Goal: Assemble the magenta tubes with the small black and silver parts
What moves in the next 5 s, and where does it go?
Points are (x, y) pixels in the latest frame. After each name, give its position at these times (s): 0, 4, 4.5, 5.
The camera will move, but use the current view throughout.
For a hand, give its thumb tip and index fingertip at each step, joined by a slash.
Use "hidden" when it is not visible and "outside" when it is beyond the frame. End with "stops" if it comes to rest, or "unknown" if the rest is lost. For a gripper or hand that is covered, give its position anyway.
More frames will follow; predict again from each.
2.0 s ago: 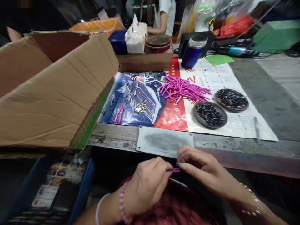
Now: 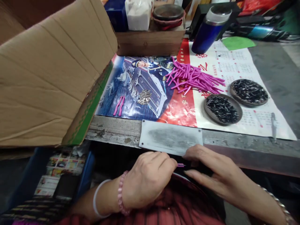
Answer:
right hand: (187, 171)/(184, 163) (166, 124)/(164, 126) (189, 160)/(179, 161) (201, 165)/(192, 169)

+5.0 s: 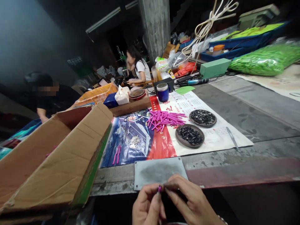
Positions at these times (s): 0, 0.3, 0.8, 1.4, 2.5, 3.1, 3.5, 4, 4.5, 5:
magenta tube: (160, 189) (156, 186) (156, 185) (155, 182) hidden (163, 199) (163, 193) (164, 187) (164, 181) (162, 185)
small silver pin: hidden hidden (161, 188) (155, 184) hidden (164, 201) (165, 196) (165, 189) (165, 184) (163, 186)
left hand: (160, 189)/(162, 187) (156, 184)/(159, 186) (156, 182)/(161, 183) (154, 185)/(157, 186) (167, 205)/(171, 207) (157, 200)/(162, 203) (149, 176)/(157, 177) (151, 175)/(157, 178) (158, 186)/(164, 187) (160, 190)/(162, 189)
right hand: (168, 188)/(166, 194) (166, 186)/(157, 183) (163, 182)/(163, 183) (157, 183)/(156, 186) (167, 192)/(170, 206) (169, 175)/(180, 161) (191, 170)/(192, 165) (189, 174)/(185, 174) (167, 186)/(165, 188) (163, 187)/(162, 187)

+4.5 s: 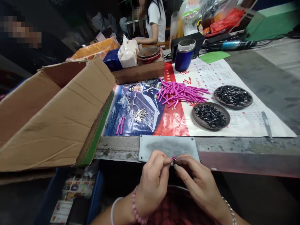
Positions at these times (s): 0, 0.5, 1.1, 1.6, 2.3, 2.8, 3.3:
magenta tube: (173, 160) (172, 164) (170, 171) hidden hidden (170, 175) (165, 176)
left hand: (165, 163)/(174, 165) (170, 169)/(171, 167) (168, 175)/(169, 167) (168, 176)/(173, 173) (163, 173)/(167, 173) (167, 178)/(172, 173) (161, 182)/(165, 179)
right hand: (177, 165)/(174, 166) (172, 165)/(171, 165) (172, 164)/(173, 177) (170, 165)/(175, 181) (166, 167)/(168, 167) (180, 155)/(173, 162) (166, 169)/(169, 178)

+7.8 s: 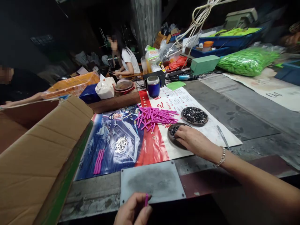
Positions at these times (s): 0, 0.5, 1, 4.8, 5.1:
magenta tube: hidden hidden (147, 188) (144, 216) (151, 221)
right hand: (177, 137)/(178, 140) (176, 136)/(176, 138) (171, 140)/(175, 143) (159, 200)/(164, 213) (159, 210)/(164, 223)

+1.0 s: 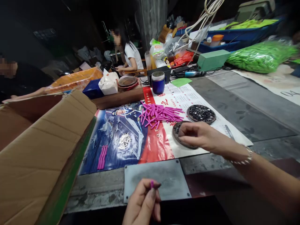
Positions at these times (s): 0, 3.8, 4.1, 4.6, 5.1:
magenta tube: (152, 186) (149, 213) (156, 218) (154, 222) (150, 223)
left hand: (155, 187)/(160, 187) (150, 218)/(150, 222) (154, 221)/(157, 222) outside (145, 222)/outside
right hand: (177, 137)/(181, 141) (164, 199)/(170, 212) (165, 209)/(170, 222) (157, 212)/(164, 224) (152, 210)/(160, 223)

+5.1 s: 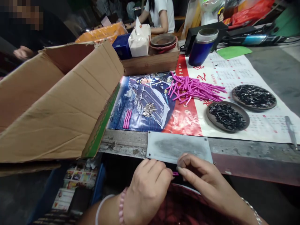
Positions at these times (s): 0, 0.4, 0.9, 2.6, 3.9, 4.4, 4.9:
magenta tube: (175, 174) (172, 174) (169, 174) hidden hidden hidden (188, 159)
left hand: (170, 172)/(173, 176) (167, 173)/(170, 175) (164, 175)/(167, 176) unknown
right hand: (179, 166)/(184, 177) (173, 170)/(177, 178) (174, 172)/(177, 180) (147, 105)/(148, 102) (190, 156)/(182, 157) (190, 161)/(187, 166) (207, 162)/(203, 163)

